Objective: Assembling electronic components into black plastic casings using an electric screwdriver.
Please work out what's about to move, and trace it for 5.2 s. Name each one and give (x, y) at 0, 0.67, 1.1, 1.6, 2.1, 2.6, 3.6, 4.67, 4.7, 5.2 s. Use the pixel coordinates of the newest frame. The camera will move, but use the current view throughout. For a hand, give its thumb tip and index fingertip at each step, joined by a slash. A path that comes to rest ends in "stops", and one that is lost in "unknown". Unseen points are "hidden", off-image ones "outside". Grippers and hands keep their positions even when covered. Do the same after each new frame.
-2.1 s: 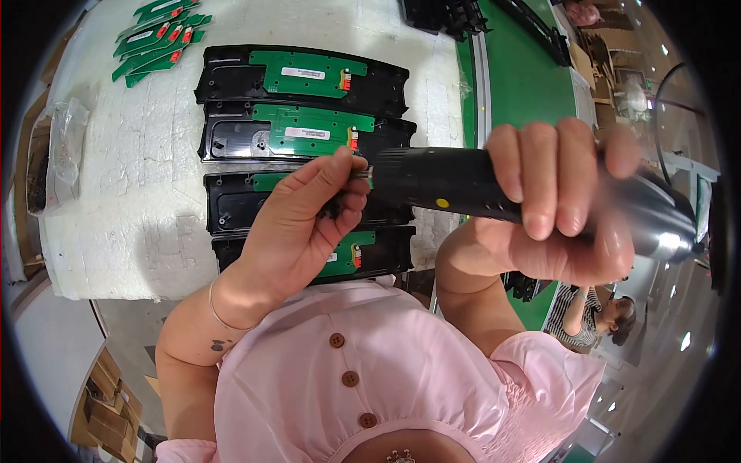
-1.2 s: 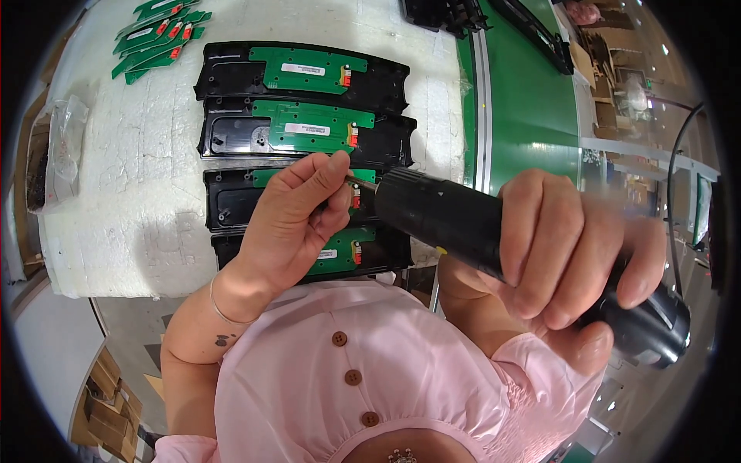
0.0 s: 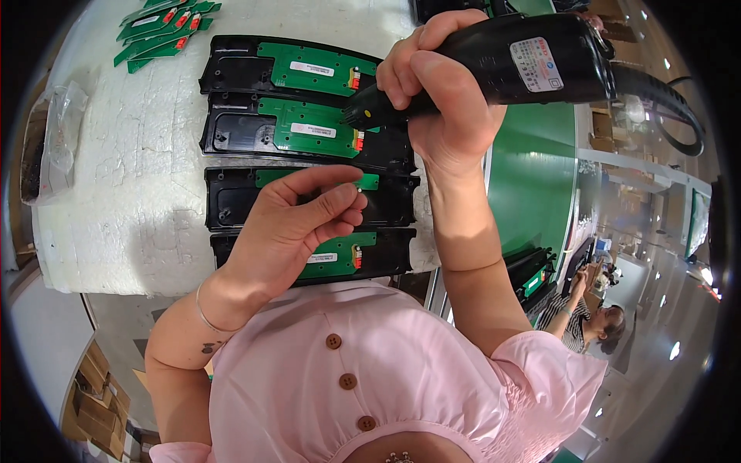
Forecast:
black electric screwdriver: (486, 67) (478, 63) (555, 239) (512, 83) (474, 42) (547, 194) (502, 140) (514, 240) (514, 242) (520, 125)
handful of small black screws: (324, 219) (313, 218) (322, 207) (338, 209) hidden hidden (344, 245) hidden hidden (349, 226)
left hand: (339, 180)/(355, 178) (326, 178)/(341, 169) (328, 163)/(346, 160) (336, 158)/(378, 171) (344, 186)/(359, 186) (326, 166)/(346, 162) (346, 203)/(369, 215) (339, 177)/(355, 180) (338, 177)/(355, 182) (347, 184)/(381, 191)
right hand: (425, 56)/(428, 33) (399, 50)/(420, 30) (599, 322)/(642, 274) (485, 66)/(482, 19) (422, 18)/(432, 11) (578, 243)/(636, 202) (473, 133)/(472, 82) (595, 337)/(616, 299) (599, 338)/(619, 301) (521, 121)/(516, 76)

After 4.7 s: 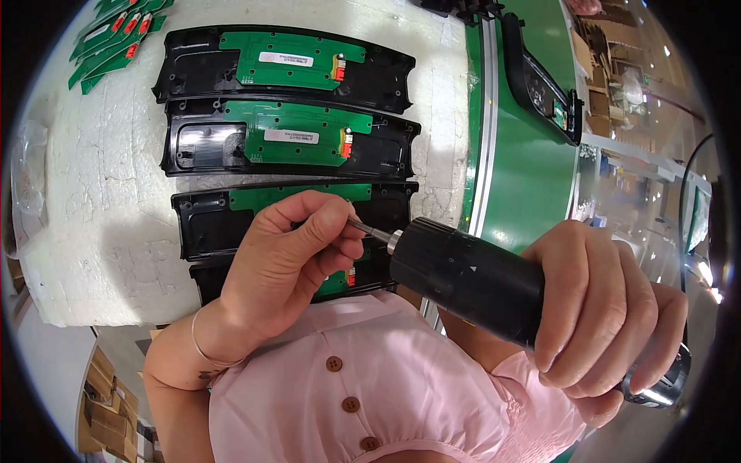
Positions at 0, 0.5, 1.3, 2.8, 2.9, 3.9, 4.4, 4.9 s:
black electric screwdriver: (533, 303) (559, 160) (553, 123) (519, 51) (517, 45) (573, 266) (565, 252) (556, 230)
left hand: (325, 205)/(346, 208) (336, 207)/(377, 209) (345, 230)/(363, 224) (325, 236)/(346, 228) (325, 236)/(346, 228) (276, 164)/(318, 170) (65, 266)/(71, 257) (39, 284)/(44, 283)
right hand: (595, 426)/(624, 384) (560, 154)/(563, 95) (530, 110)/(523, 68) (460, 1)/outside outside (642, 373)/(700, 310) (676, 343)/(679, 194) (685, 303)/(667, 137)

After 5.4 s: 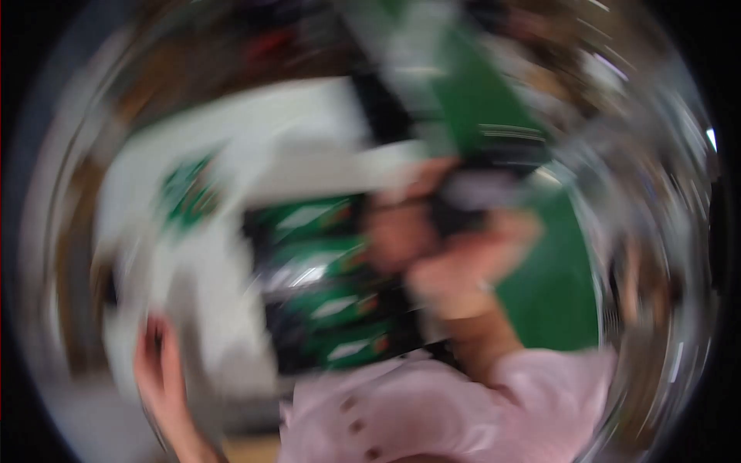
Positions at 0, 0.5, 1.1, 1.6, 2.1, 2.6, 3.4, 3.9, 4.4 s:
black electric screwdriver: (457, 206) (588, 220) (569, 242) (564, 265) (511, 261) (454, 277) (437, 290) (451, 225) (444, 207)
handful of small black screws: (156, 339) hidden hidden hidden hidden (329, 295) (337, 291) (338, 303) (328, 304)
left hand: (143, 331)/(150, 315) (355, 248)/(373, 245) (372, 232)/(382, 235) (348, 220)/(340, 231) (338, 269)/(351, 263) (328, 263)/(339, 260) (326, 256)/(343, 268) (331, 276)/(365, 271) (329, 278)/(344, 282)
right hand: (487, 202)/(413, 179) (568, 259)/(573, 214) (569, 268)/(553, 221) (564, 306)/(544, 250) (507, 276)/(518, 223) (530, 315)/(536, 255) (488, 333)/(507, 282) (512, 205)/(508, 162) (495, 175)/(486, 148)

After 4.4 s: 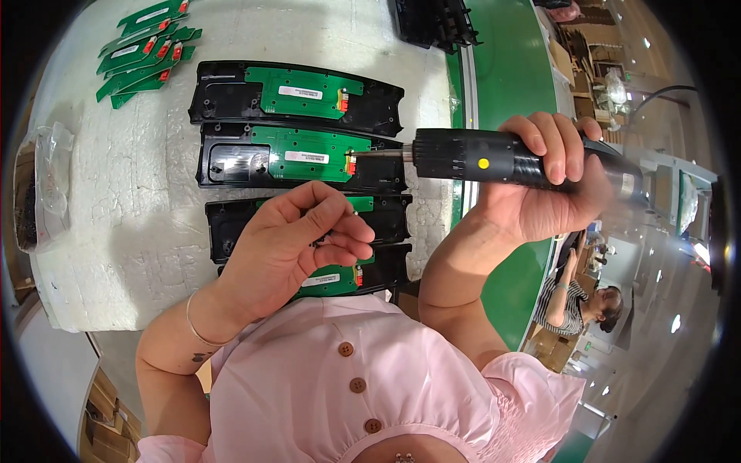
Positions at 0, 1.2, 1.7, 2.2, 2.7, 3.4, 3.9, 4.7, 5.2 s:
black electric screwdriver: (521, 160) (471, 104) (464, 95) (534, 246) (547, 186) (512, 125) (504, 149) (466, 271) (483, 239)
black plastic casing with green circuit board: (304, 155) (304, 155) (304, 155) (302, 162) (321, 156) (336, 138) (320, 168) stops
black plastic casing with green circuit board: (257, 220) (257, 220) (257, 220) (257, 220) (257, 220) (257, 220) (257, 220) (302, 235) (293, 225)
handful of small black screws: (321, 240) hidden hidden (321, 216) (273, 218) (218, 224) (179, 229) (217, 251) (184, 248)
left hand: (330, 200)/(349, 210) (264, 156)/(281, 139) (277, 166)/(294, 154) (330, 181)/(342, 178) (278, 179)/(293, 176) (266, 201)/(278, 195) (176, 186)/(198, 171) (209, 219)/(224, 203) (177, 212)/(190, 196)
right hand: (599, 166)/(607, 136) (463, 86)/(473, 54) (439, 79)/(439, 47) (527, 240)/(561, 175) (490, 169)/(514, 122) (454, 105)/(476, 65) (474, 135)/(491, 82) (429, 289)/(447, 234) (453, 238)/(467, 191)

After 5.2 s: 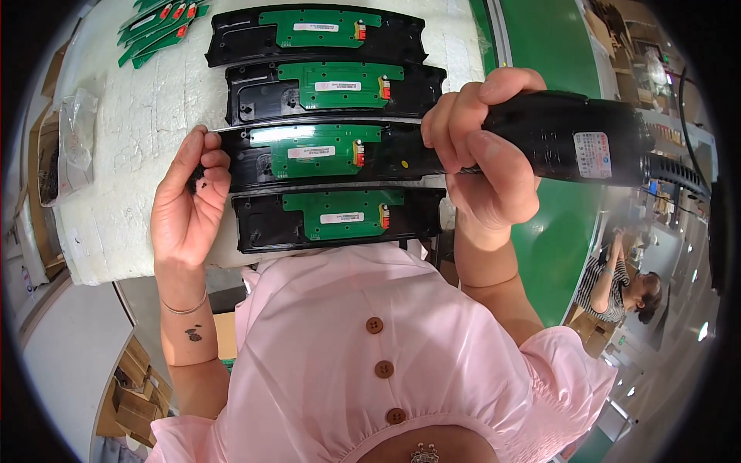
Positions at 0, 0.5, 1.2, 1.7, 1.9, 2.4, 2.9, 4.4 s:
black electric screwdriver: (515, 141) (486, 159) (494, 162) (504, 148) (503, 147) (530, 233) (535, 246) (530, 176)
handful of small black screws: (197, 178) (199, 178) (201, 177) (200, 177) (200, 177) (260, 193) (336, 213) hidden
left hand: (191, 143)/(205, 127) (193, 142)/(206, 127) (196, 142)/(210, 127) (195, 141)/(210, 126) (194, 142)/(210, 126) (312, 170)/(330, 167) (337, 172)/(353, 176) (324, 165)/(344, 159)
right hand: (479, 140)/(489, 85) (440, 172)/(445, 106) (481, 172)/(487, 101) (490, 147)/(501, 80) (477, 144)/(505, 85) (608, 323)/(659, 274) (579, 333)/(649, 288) (533, 210)/(593, 119)

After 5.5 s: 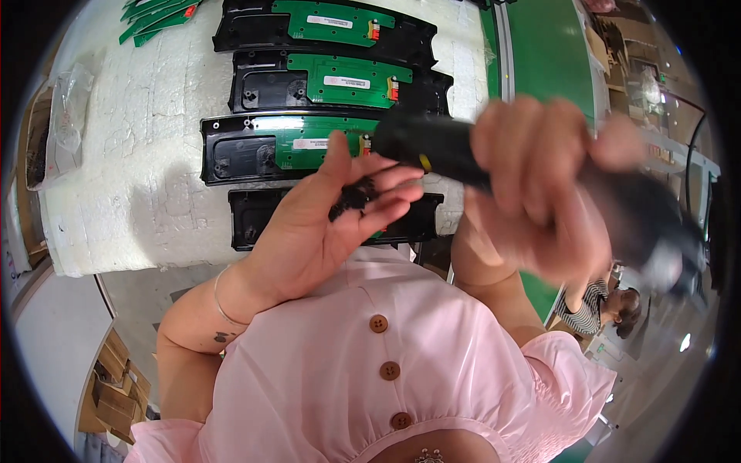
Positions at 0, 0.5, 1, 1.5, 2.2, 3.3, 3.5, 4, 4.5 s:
black electric screwdriver: (542, 183) (504, 94) (483, 73) (549, 233) (564, 167) (510, 102) (502, 99) (496, 91) (489, 84)
handful of small black screws: (353, 198) hidden hidden hidden (323, 204) (309, 201) (259, 174) (255, 152) (254, 152)
left hand: (351, 150)/(394, 159) (359, 190)/(381, 196) (358, 185)/(376, 174) (353, 173)/(374, 164) (327, 163)/(351, 166) (311, 147)/(332, 170) (267, 111)/(286, 132) (258, 99)/(273, 116) (259, 100)/(276, 114)
right hand: (554, 190)/(614, 120) (495, 83)/(497, 28) (440, 68)/(436, 23) (621, 325)/(662, 271) (660, 273)/(663, 126) (545, 98)/(505, 34) (531, 91)/(495, 32) (502, 99)/(467, 22) (496, 92)/(465, 20)

